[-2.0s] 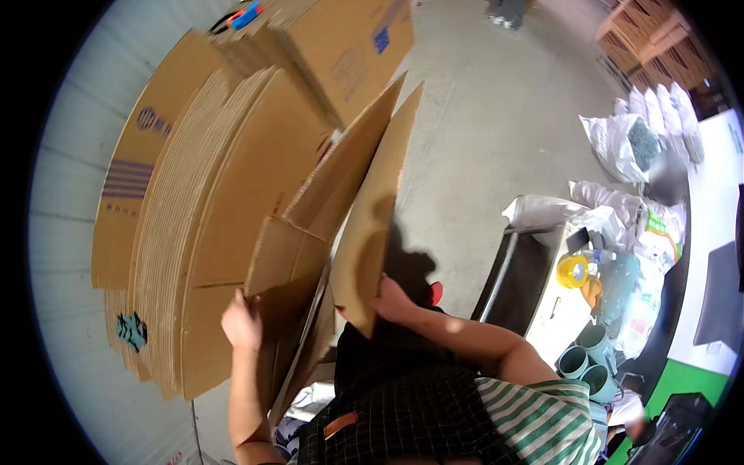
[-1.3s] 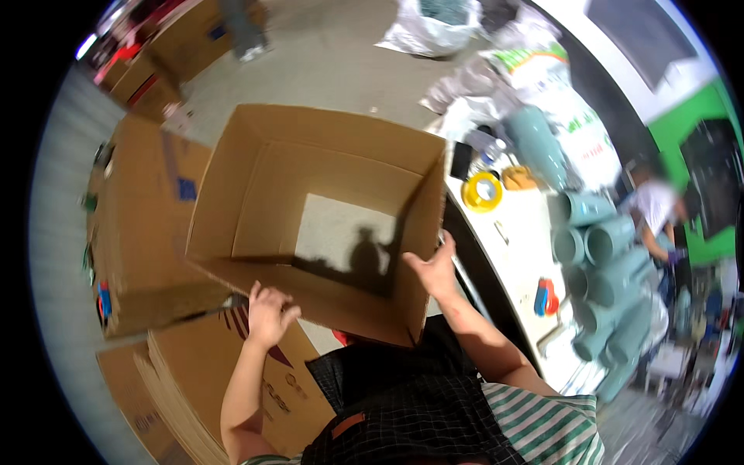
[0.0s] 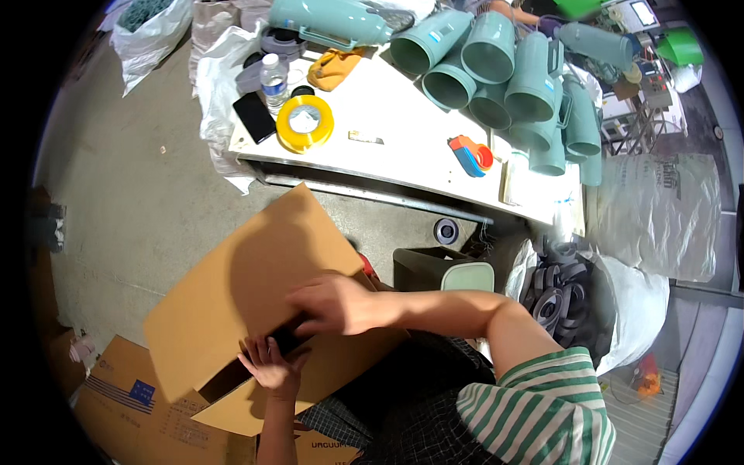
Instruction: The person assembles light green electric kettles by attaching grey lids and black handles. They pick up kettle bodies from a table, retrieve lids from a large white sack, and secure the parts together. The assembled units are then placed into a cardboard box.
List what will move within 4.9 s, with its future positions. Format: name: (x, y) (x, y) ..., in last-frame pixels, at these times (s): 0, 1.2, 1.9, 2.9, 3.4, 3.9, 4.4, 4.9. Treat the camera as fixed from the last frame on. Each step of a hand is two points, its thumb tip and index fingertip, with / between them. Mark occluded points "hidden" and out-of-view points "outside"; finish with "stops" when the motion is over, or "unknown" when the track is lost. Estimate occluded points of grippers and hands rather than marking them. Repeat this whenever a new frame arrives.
brown cardboard box: (273, 314) (231, 347) (278, 317) outside (84, 319) stops
brown cardboard box: hidden hidden hidden (363, 464) (363, 464) (343, 445) (225, 359) (231, 346)
red and blue tape dispenser: (471, 156) (235, 363) (348, 298) (275, 369) outside (373, 441) (306, 215) (350, 268)
left hand: (301, 356)/(263, 336) (200, 381)/(206, 380) (183, 370)/(183, 371) outside outside outside outside outside
right hand: (304, 306)/(297, 275) (239, 366)/(233, 349) (366, 308)/(327, 302) (286, 381)/(264, 372) outside (400, 450)/(385, 448) (301, 320)/(289, 267) (346, 315)/(358, 302)

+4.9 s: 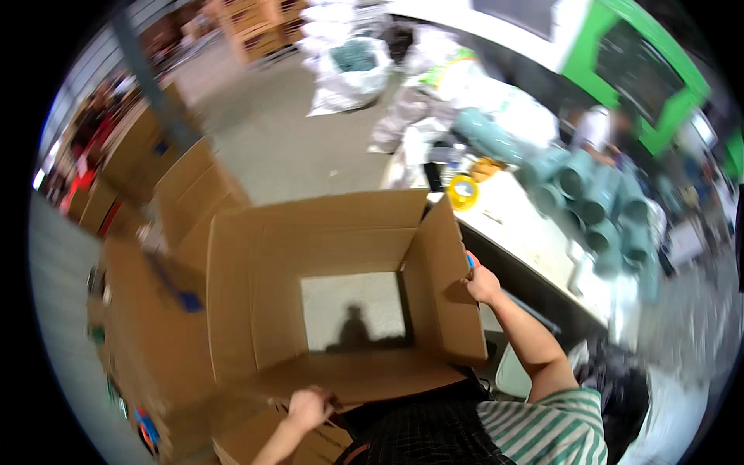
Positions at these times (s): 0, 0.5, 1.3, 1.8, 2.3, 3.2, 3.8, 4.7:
brown cardboard box: (343, 296) (361, 313) (357, 318) (359, 313) (377, 316) (355, 345) (306, 296) hidden
red and blue tape dispenser: (470, 264) (398, 299) (364, 309) (318, 312) (299, 314) (542, 239) stops
pale green plastic stool: (511, 372) (511, 372) (511, 372) (511, 372) (511, 372) (511, 372) (511, 372) (520, 358)
left hand: (327, 405)/(329, 401) (336, 356)/(324, 338) (338, 328)/(320, 311) (262, 321)/(267, 321) (270, 301)/(260, 308) (265, 324)/(255, 340) (297, 424)/(295, 427) (513, 305)/(509, 303)
right hand: (460, 282)/(467, 282) (393, 318)/(397, 307) (366, 303)/(367, 297) (322, 310)/(320, 296) (317, 329)/(302, 310) (500, 263)/(512, 248) (459, 338)/(474, 323) (534, 363)/(544, 367)

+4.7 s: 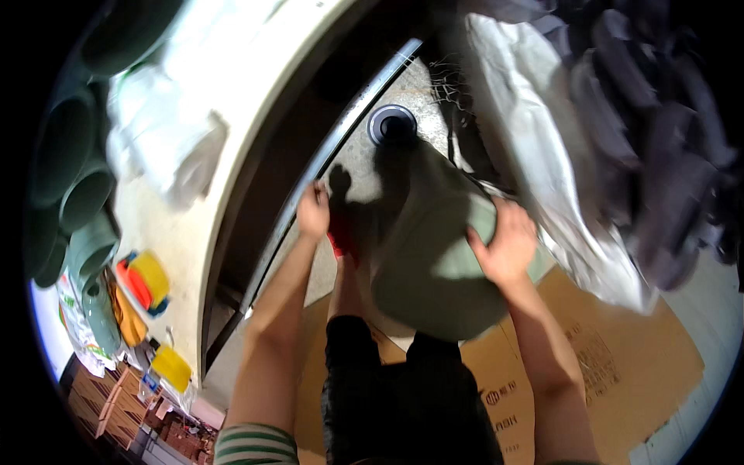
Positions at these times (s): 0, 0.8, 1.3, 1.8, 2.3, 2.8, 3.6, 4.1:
pale green plastic stool: (439, 258) (433, 252) (444, 241) (457, 258) (462, 307) (596, 415) hidden hidden
grey round base cap: hidden (324, 137) (372, 129) (342, 155) (375, 231) (632, 79) hidden hidden
grey round base cap: (392, 126) (392, 126) (392, 126) (368, 160) (487, 338) hidden hidden hidden
left hand: (322, 185)/(320, 189) (344, 165)/(355, 149) (381, 161)/(386, 153) (357, 188)/(353, 177) (385, 356)/(382, 340) (664, 120)/(632, 42) (455, 111)/(447, 122) unknown
right hand: (470, 230)/(496, 196) (465, 243)/(497, 213) (462, 236)/(492, 209) (458, 241)/(487, 207) (482, 275)/(521, 260) (662, 185)/(730, 175) (627, 136)/(636, 72) unknown

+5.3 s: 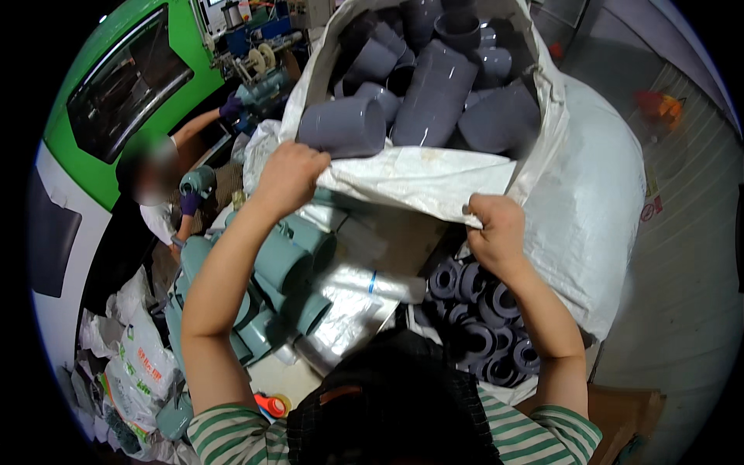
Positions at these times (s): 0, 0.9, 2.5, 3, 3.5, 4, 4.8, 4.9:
large white sack of grey cups: (424, 116) (456, 100) (456, 80) (464, 110) (445, 136) (441, 116) (436, 96) (450, 100)
left hand: (308, 173)/(315, 170) (387, 69)/(389, 69) (333, 95)/(337, 83) (381, 178)/(382, 174) (379, 210)/(379, 209) (356, 172)/(355, 163) (322, 130)/(323, 132) (341, 116)/(334, 118)
right hand: (473, 221)/(472, 214) (514, 150)/(517, 149) (498, 157)/(516, 144) (567, 177)/(583, 147) (539, 205)/(543, 193) (482, 209)/(492, 195) (371, 171)/(364, 134) (382, 164)/(377, 140)

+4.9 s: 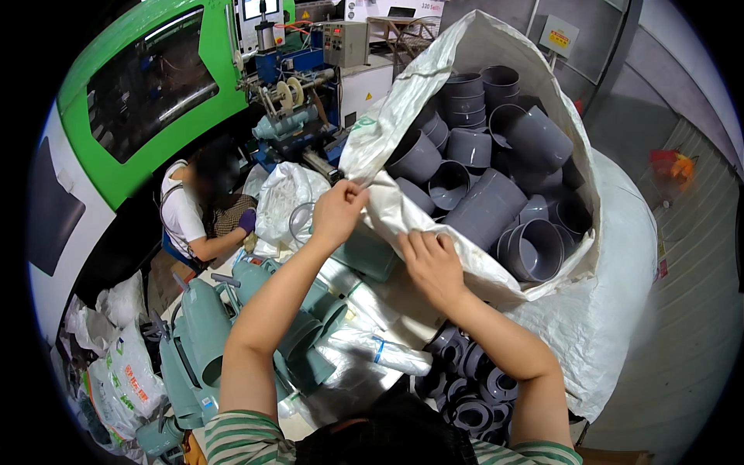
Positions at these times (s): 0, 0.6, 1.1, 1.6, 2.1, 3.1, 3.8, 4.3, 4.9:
large white sack of grey cups: (477, 180) (467, 193) (474, 286) stops
light green kettle body: (279, 312) (279, 312) (279, 312) (279, 312) (279, 312) (279, 312) (298, 332) (369, 452) (361, 453)
left hand: (366, 197)/(357, 197) (328, 150)/(331, 163) (368, 289)/(367, 290) (379, 459)/(366, 456) (402, 452)/(394, 449) outside outside (331, 457)/(324, 442) outside
right hand: (406, 263)/(405, 238) (392, 258)/(391, 248) (394, 305)/(391, 285) (415, 378)/(422, 353) (395, 368)/(389, 348) (379, 415)/(376, 407) (345, 435)/(342, 427) (358, 424)/(353, 425) (523, 304)/(524, 305)

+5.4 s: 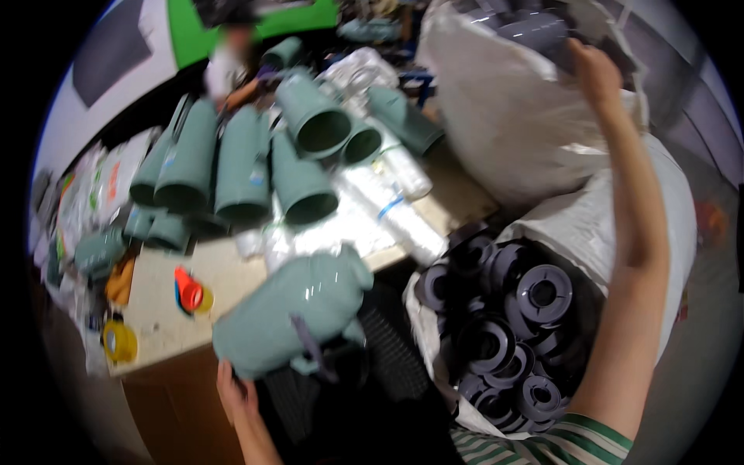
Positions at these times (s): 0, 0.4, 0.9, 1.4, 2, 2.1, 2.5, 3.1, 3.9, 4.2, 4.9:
light green kettle body: (293, 314) (300, 311) (307, 305) (298, 338) (305, 351) (296, 348) (326, 375) (330, 394) (330, 356) (342, 366) (363, 393)
grey cup-shaped lid: (570, 56) (590, 66) (490, 182) (378, 313) hidden hidden hidden hidden hidden hidden hidden
grey round base cap: (543, 293) (543, 293) (543, 293) (543, 293) (547, 293) (549, 287) (309, 304) (291, 321) (311, 294) (329, 297) (425, 332)
left hand: (223, 360)/(226, 344) (232, 354)/(237, 342) (231, 349)/(235, 336) (222, 356)/(232, 347) (234, 309)/(241, 327) (233, 305)/(230, 319) (263, 335)/(272, 256) (268, 368)/(247, 291) (277, 274)/(288, 288) (292, 283)/(311, 284) (349, 241)/(345, 242)
right hand: (575, 52)/(572, 44) (599, 77)/(596, 56) (531, 164)/(496, 160) (405, 330)/(386, 272) (547, 318)/(544, 298) (543, 319)/(549, 297) (349, 348)/(354, 253) (342, 359)/(345, 273) (314, 317)/(322, 285) (326, 325)/(336, 290) (465, 308)/(465, 311)

